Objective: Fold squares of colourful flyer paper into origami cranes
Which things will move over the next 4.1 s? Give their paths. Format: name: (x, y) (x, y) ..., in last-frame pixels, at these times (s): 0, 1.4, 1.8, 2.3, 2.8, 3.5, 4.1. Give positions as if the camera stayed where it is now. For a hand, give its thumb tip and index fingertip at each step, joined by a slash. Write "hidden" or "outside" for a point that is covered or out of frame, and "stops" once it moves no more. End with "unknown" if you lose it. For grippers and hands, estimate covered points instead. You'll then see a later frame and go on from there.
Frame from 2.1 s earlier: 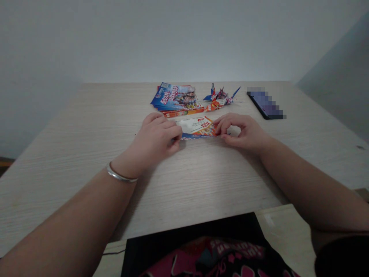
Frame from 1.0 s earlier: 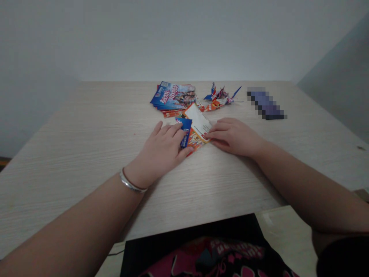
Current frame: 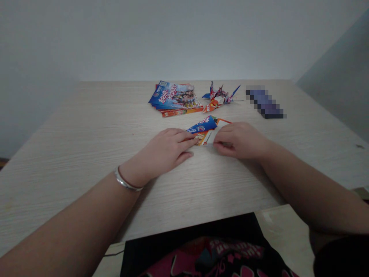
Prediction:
left hand: (194, 155)/(198, 142) (198, 161)/(202, 144) (194, 160)/(199, 145) stops
right hand: (215, 145)/(219, 148) (205, 136)/(210, 136) (204, 134)/(209, 135) (203, 133)/(207, 134) (202, 133)/(207, 133) (205, 133)/(207, 131) (206, 130)/(208, 132)

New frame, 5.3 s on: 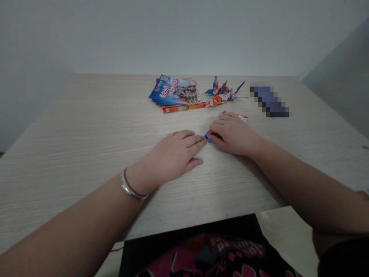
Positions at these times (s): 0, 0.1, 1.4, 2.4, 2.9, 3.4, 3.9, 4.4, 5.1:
colourful flyer paper square: (209, 136) (209, 136) (210, 135) (211, 126) (216, 127) (214, 125) stops
left hand: (202, 161)/(206, 143) (202, 161)/(206, 143) (200, 159)/(195, 146) (203, 163)/(203, 146) (205, 166)/(207, 145) (206, 166)/(207, 144) (207, 166)/(210, 141) stops
right hand: (208, 136)/(211, 138) (209, 136)/(212, 138) (210, 136)/(213, 136) (207, 134)/(212, 132) (217, 126)/(216, 116) (218, 124)/(216, 112) (221, 123)/(221, 119) (220, 123)/(220, 122) (214, 133)/(219, 128)

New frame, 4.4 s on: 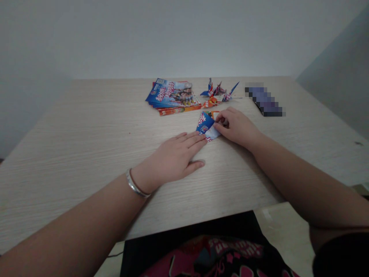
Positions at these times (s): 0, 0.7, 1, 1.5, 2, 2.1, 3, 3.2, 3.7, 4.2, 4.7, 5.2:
colourful flyer paper square: (210, 127) (209, 126) (209, 127) (212, 127) (213, 127) (213, 127) (211, 126) (209, 125) (208, 127) (207, 129) (204, 128) (201, 134)
left hand: (205, 164)/(207, 142) (205, 165)/(207, 142) (205, 164)/(207, 142) (205, 165)/(208, 143) (205, 165)/(208, 143) (205, 165)/(208, 143) (204, 162)/(205, 145) (201, 153)/(203, 145) (194, 158)/(196, 148) (193, 151)/(190, 150) (196, 151)/(194, 145) (195, 138)/(192, 141)
right hand: (215, 125)/(216, 124) (210, 134)/(214, 130) (206, 137)/(216, 131) (217, 135)/(227, 130) (225, 132)/(237, 126) (226, 131)/(238, 125) (216, 137)/(212, 136) (215, 138)/(210, 137) (216, 139)/(211, 141) (212, 141)/(210, 139) (208, 139)/(207, 140) (208, 132)/(207, 133)

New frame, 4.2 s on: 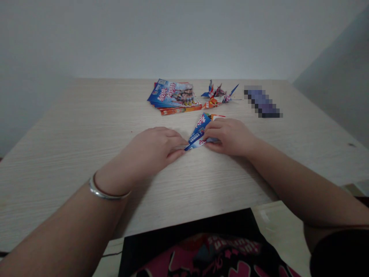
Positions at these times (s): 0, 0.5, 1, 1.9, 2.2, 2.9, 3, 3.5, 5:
colourful flyer paper square: (201, 132) (199, 130) (195, 136) (194, 126) (193, 126) (194, 137) (193, 137) (197, 139) (207, 134)
left hand: (186, 153)/(184, 151) (190, 153)/(189, 147) (189, 140)/(186, 143) (180, 135)/(177, 139) (174, 135)/(173, 138) (181, 142)/(182, 145) (181, 144)/(181, 148) (179, 149)/(177, 152) (169, 152)/(166, 154)
right hand: (206, 142)/(204, 141) (202, 141)/(202, 142) (201, 134)/(201, 136) (214, 130)/(211, 131) (222, 124)/(219, 125) (202, 137)/(198, 138) (200, 137)/(196, 138) (202, 135)/(202, 140) (216, 126)/(217, 130)

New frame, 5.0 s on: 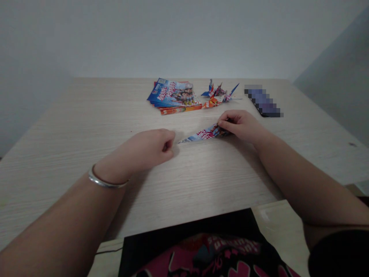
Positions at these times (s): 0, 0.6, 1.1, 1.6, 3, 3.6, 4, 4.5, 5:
colourful flyer paper square: (206, 133) (191, 139) (190, 141) (189, 142) (192, 142) (192, 131) (193, 130) (191, 131) (191, 133)
left hand: (168, 150)/(165, 153) (185, 147)/(191, 140) (188, 150)/(190, 129) (191, 156)/(188, 126) (183, 152)/(187, 129) (174, 142)/(174, 146) (179, 145)/(177, 147) (183, 144)/(182, 138) (181, 145)/(184, 144)
right hand: (215, 125)/(217, 129) (205, 140)/(198, 137) (200, 144)/(194, 131) (199, 146)/(196, 136) (210, 139)/(198, 135) (215, 135)/(210, 135) (210, 132)/(215, 136) (209, 135)/(206, 134) (210, 150)/(201, 141)

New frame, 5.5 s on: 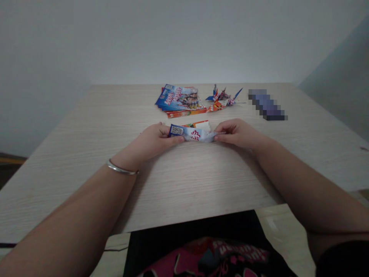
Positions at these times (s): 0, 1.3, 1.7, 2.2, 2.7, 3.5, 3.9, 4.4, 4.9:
colourful flyer paper square: (193, 132) (191, 124) (193, 127) (195, 131) (196, 136) (193, 139) (196, 139) (197, 134) (193, 129)
left hand: (185, 140)/(184, 141) (185, 127)/(183, 119) (189, 134)/(188, 130) (190, 139)/(184, 133) (190, 143)/(186, 139) (188, 147)/(189, 144) (186, 138)/(187, 131) (192, 138)/(184, 108) (184, 125)/(175, 104)
right hand: (212, 140)/(213, 141) (202, 137)/(200, 115) (202, 137)/(202, 126) (203, 138)/(208, 128) (203, 146)/(206, 140) (204, 150)/(197, 147) (203, 145)/(202, 145) (207, 133)/(204, 130) (209, 123)/(203, 114)

